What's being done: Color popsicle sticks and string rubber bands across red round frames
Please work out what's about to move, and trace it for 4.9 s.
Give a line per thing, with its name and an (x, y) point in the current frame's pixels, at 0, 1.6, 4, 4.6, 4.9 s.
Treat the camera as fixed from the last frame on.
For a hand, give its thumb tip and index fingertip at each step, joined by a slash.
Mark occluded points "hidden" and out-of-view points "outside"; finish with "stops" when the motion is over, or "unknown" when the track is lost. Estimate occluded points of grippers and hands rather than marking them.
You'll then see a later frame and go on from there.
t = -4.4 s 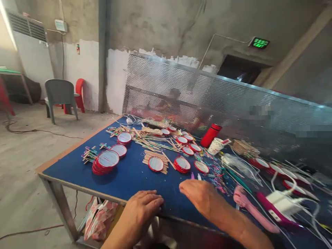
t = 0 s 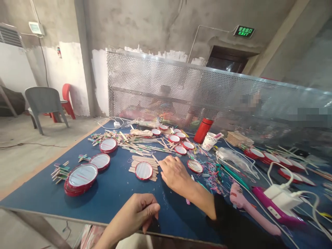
wooden popsicle stick: (157, 162) (155, 203) (160, 214) stops
light blue marker: (213, 196) (213, 196) (182, 218) stops
left hand: (163, 201)/(155, 219) (159, 199)/(152, 211) (159, 207)/(152, 220) stops
right hand: (163, 170)/(161, 169) (209, 202)/(204, 203) (173, 204)/(170, 202) (172, 202)/(171, 201) (173, 200)/(171, 201)

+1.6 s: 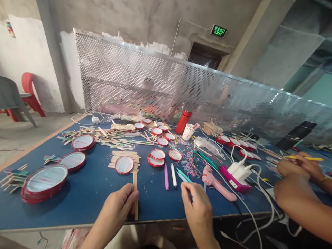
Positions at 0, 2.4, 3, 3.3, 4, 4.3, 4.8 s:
wooden popsicle stick: (136, 196) (141, 206) stops
light blue marker: (184, 180) (158, 205) (158, 205) (158, 204) (159, 204) (159, 204) (158, 207)
left hand: (138, 191)/(131, 204) (138, 199)/(130, 213) stops
right hand: (183, 187)/(180, 188) (150, 194)/(148, 193) (150, 192)/(150, 191) stops

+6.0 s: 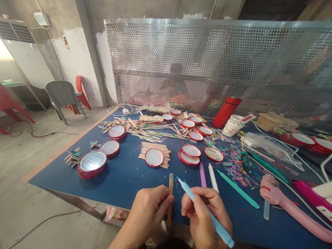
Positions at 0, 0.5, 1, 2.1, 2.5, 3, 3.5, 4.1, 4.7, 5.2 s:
wooden popsicle stick: (170, 199) (170, 199) (171, 199) (170, 199) (170, 199) (170, 199) (170, 199) (168, 195) (165, 190) (167, 191)
light blue marker: (205, 212) (201, 212) (201, 213) (197, 215) (198, 215) (200, 216) (203, 215) (200, 215) (229, 203) (229, 203)
left hand: (169, 195)/(161, 207) (169, 195)/(160, 207) (169, 195)/(162, 208) (169, 195)/(161, 208) (169, 195)/(161, 208) (169, 195)/(161, 208) (168, 195)/(160, 207) (168, 190)/(161, 205) (165, 186)/(159, 197) (167, 186)/(161, 200)
right hand: (190, 190)/(189, 193) (191, 192)/(190, 193) (188, 193)/(186, 193) (186, 193)/(184, 194) (188, 193)/(185, 195) (189, 194)/(186, 196) (191, 194)/(188, 196) (195, 196)/(192, 194) (242, 185)/(231, 179) (209, 169)/(208, 176)

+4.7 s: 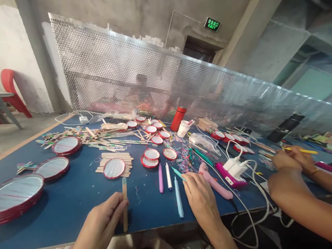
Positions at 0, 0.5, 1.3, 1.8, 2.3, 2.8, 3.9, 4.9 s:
wooden popsicle stick: (125, 204) (126, 205) (126, 199) (127, 197) (127, 197) (129, 199) (127, 207) (128, 207)
white marker with dark blue end: (169, 176) (169, 176) outside outside outside (244, 235) (145, 217) (148, 216)
left hand: (124, 200)/(118, 215) (125, 200)/(118, 218) (129, 199)/(125, 207) (130, 199)/(126, 209) (130, 199)/(124, 215) (130, 201)/(124, 218) (128, 205)/(124, 220) (127, 206)/(122, 223)
right hand: (187, 179)/(180, 176) (167, 171)/(165, 178) (225, 233)/(227, 227) (246, 243)/(246, 241) (245, 247)/(236, 246) (230, 223)/(233, 218) (137, 207)/(136, 205) (138, 203)/(137, 202)

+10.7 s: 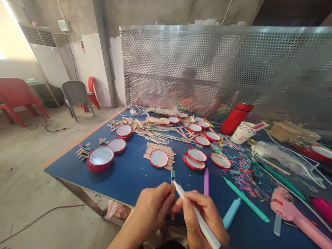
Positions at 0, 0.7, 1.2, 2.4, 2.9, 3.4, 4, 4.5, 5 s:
right hand: (185, 197)/(182, 196) (188, 195)/(183, 198) (190, 196)/(186, 198) (192, 194)/(188, 199) (186, 195)/(182, 198) (186, 196)/(181, 199) (192, 196)/(187, 203) (191, 195)/(187, 201) (184, 196)/(183, 196)

